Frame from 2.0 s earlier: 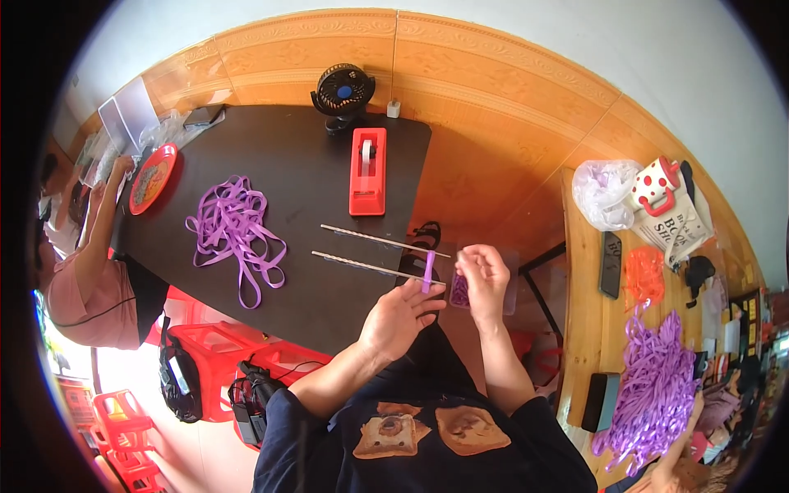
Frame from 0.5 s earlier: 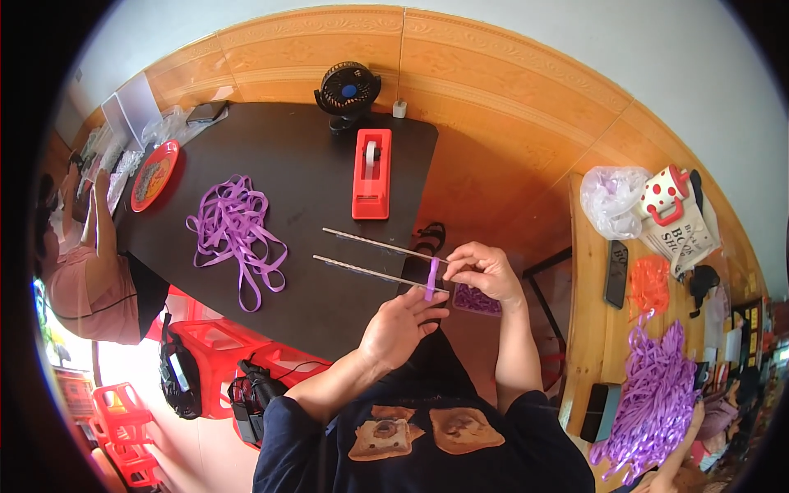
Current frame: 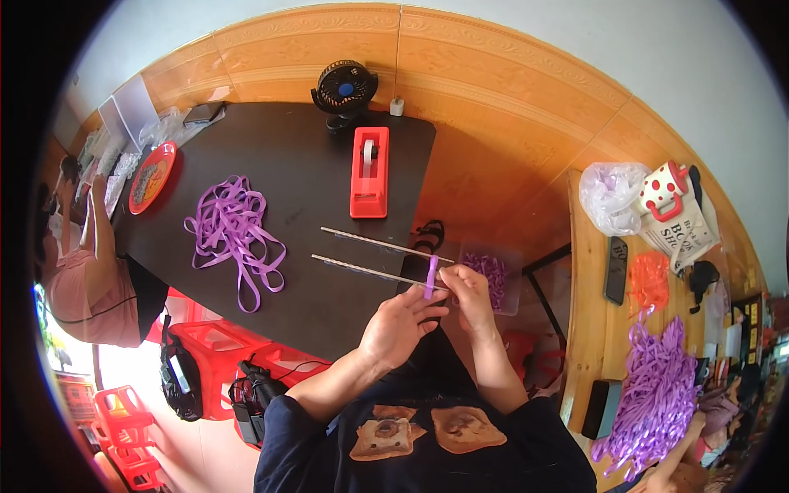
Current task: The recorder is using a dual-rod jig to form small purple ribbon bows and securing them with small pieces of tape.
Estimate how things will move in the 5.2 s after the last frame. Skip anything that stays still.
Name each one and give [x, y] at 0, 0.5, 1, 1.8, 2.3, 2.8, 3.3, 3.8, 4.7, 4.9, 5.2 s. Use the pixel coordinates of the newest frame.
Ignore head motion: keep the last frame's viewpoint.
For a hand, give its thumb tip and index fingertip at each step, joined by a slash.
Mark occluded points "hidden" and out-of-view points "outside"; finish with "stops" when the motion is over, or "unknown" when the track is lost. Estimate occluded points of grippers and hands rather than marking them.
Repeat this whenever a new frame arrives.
purple ribbon: hidden hidden hidden hidden hidden hidden [343, 300] [441, 319] [460, 322] [474, 318] [500, 306]
left hand: [410, 289]/[435, 290] [415, 288]/[438, 291] [417, 288]/[439, 291] [412, 293]/[437, 294] [429, 298]/[446, 295] [298, 280]/[290, 263] [399, 349]/[406, 342] [254, 250]/[255, 245] [269, 252]/[264, 244] [300, 270]/[295, 262] [265, 252]/[261, 253]
right hand: [444, 271]/[441, 277] [442, 271]/[437, 268] [442, 269]/[439, 269] [415, 267]/[404, 254] [460, 257]/[442, 237] [518, 260]/[519, 252] [394, 328]/[377, 313] [502, 337]/[498, 338] [523, 335]/[520, 333] [538, 337]/[535, 333] [569, 335]/[568, 329]

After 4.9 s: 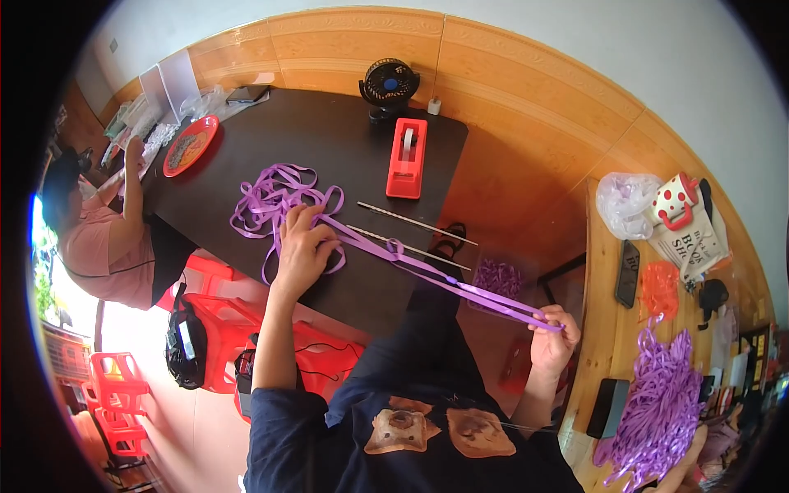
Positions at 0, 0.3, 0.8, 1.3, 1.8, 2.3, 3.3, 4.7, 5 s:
purple ribbon: [491, 299] [515, 291] [549, 301] [517, 316] [477, 316] [472, 316] [463, 253] [439, 303] [436, 300]
left hand: [329, 239]/[326, 231] [297, 222]/[293, 222] [290, 214]/[280, 216] [482, 339]/[486, 339] [474, 325]/[479, 322] [464, 324]/[468, 303] [458, 275]/[465, 271] [422, 361]/[429, 362] [406, 369]/[416, 364]
right hand: [550, 321]/[547, 317] [580, 324]/[579, 317] [580, 304]/[572, 303] [580, 297]/[570, 297] [489, 323]/[488, 303] [489, 313]/[484, 305] [474, 231]/[470, 225] [423, 358]/[414, 365] [418, 355]/[414, 364]

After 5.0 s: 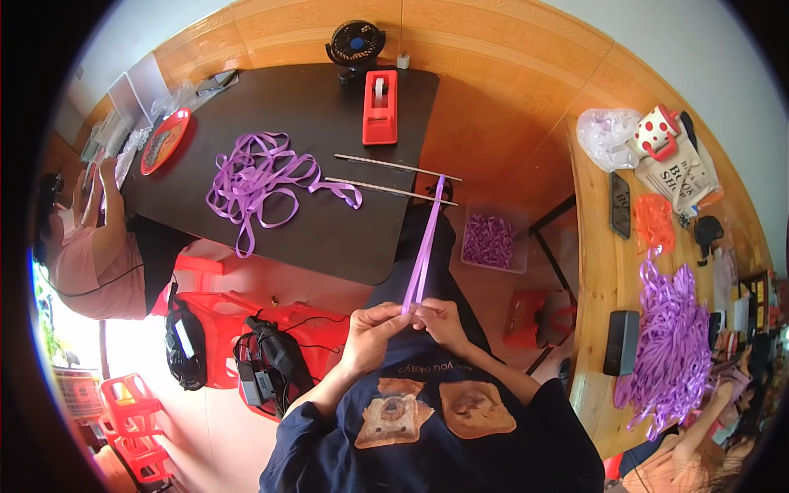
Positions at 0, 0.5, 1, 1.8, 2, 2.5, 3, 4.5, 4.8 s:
purple ribbon: [427, 246] [427, 250] [427, 253] [428, 249] [431, 247] [437, 237] [440, 235] [439, 216] [439, 210]
left hand: [405, 320]/[414, 312] [414, 309]/[419, 305] [422, 290]/[419, 287] [420, 294]/[423, 287] [422, 296]/[426, 289] [417, 265]/[427, 258] [442, 221]/[451, 224] [434, 239]/[445, 239] [433, 220]/[441, 219]
right hand: [416, 309]/[413, 320] [403, 334]/[403, 338] [403, 338]/[408, 336] [460, 248]/[458, 235] [438, 247]/[432, 238] [435, 280]/[429, 262] [440, 287]/[433, 266] [440, 216]/[437, 206] [438, 216]/[432, 208]

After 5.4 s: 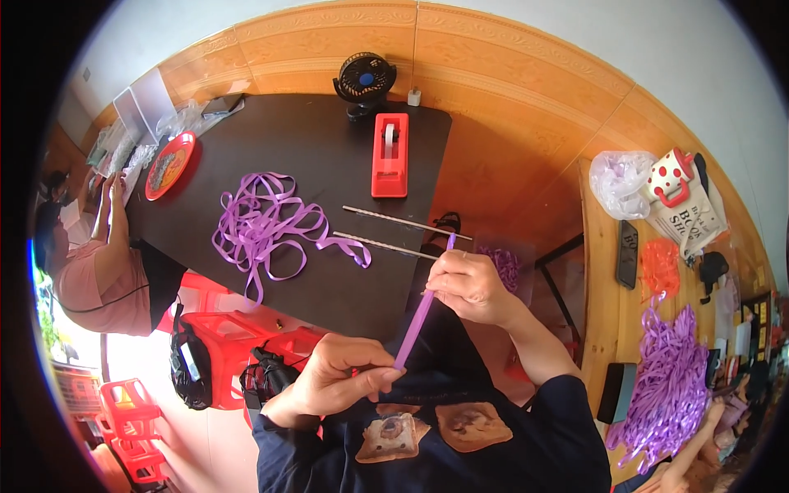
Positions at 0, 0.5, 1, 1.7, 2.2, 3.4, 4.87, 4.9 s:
purple ribbon: [422, 311] [419, 326] [436, 316] [460, 219] [449, 258] [444, 274] stops
left hand: [393, 375]/[396, 377] [386, 410]/[382, 410] [407, 409]/[409, 407] [448, 268]/[448, 256] [453, 245]/[453, 230] [429, 326]/[437, 324] [432, 344]/[432, 338] [432, 343]/[433, 337]
right hand: [435, 290]/[434, 287] [422, 322]/[424, 320] [430, 336]/[434, 331] [470, 182]/[470, 188] [442, 239]/[440, 246] [442, 310]/[437, 298] [432, 314]/[432, 311] [431, 313]/[431, 311]

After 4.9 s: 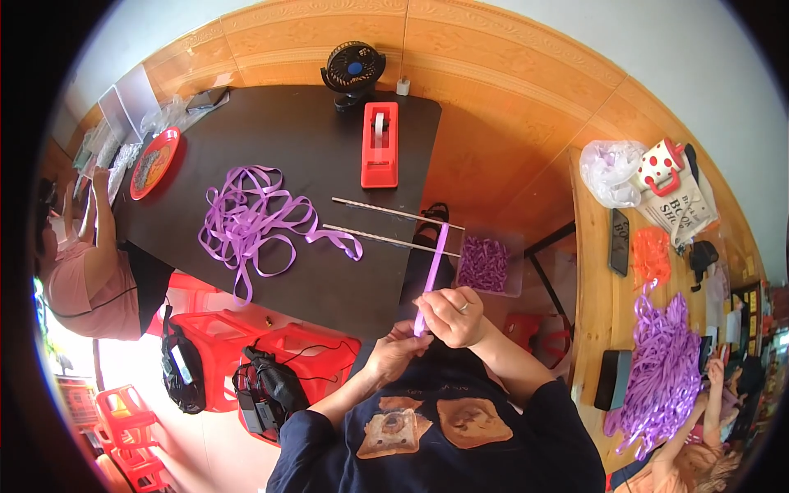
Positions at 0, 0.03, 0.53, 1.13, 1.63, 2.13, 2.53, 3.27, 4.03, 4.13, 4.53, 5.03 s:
purple ribbon: [434, 269] [435, 268] [450, 220] [438, 247] [436, 242] [435, 240] [438, 243] [442, 243] [443, 258] [443, 258] [444, 258] [442, 244]
piece of clear tape: hidden hidden hidden hidden hidden hidden hidden hidden hidden [383, 167] [398, 180] [445, 222]
left hand: [427, 337]/[426, 331] [427, 336]/[427, 330] [444, 265]/[443, 251] [441, 240]/[447, 231] [433, 253]/[439, 244] [436, 257]/[439, 244] [446, 270]/[447, 257] [409, 240]/[445, 252] [414, 241]/[454, 249] [413, 243]/[454, 247] [412, 244]/[452, 252] [409, 245]/[448, 251]
right hand: [426, 306]/[426, 304] [425, 306]/[426, 303] [450, 202]/[461, 209] [439, 238]/[437, 239] [435, 271]/[437, 254] [435, 265]/[430, 264] [435, 264]/[425, 266] [434, 186]/[428, 186] [385, 164]/[384, 171] [383, 176]/[386, 184] [398, 184]/[402, 188] [455, 231]/[460, 242]

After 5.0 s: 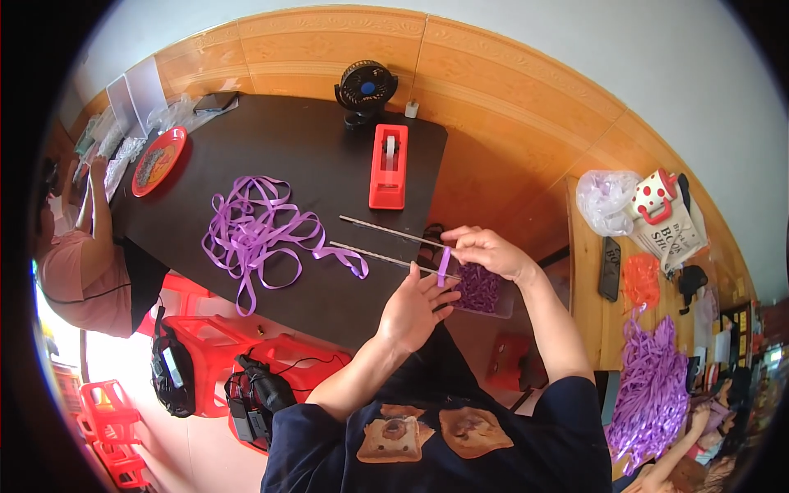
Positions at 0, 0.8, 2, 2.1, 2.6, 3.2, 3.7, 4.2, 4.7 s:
piece of clear tape: [448, 245] [442, 265] hidden hidden hidden hidden hidden hidden hidden
right hand: [457, 254]/[461, 266] [442, 264]/[452, 267] [438, 267]/[430, 268] [436, 265]/[429, 265] [441, 259]/[431, 247] [447, 260]/[453, 229] [466, 238]/[436, 230] [447, 255]/[433, 227] [451, 268]/[436, 228]

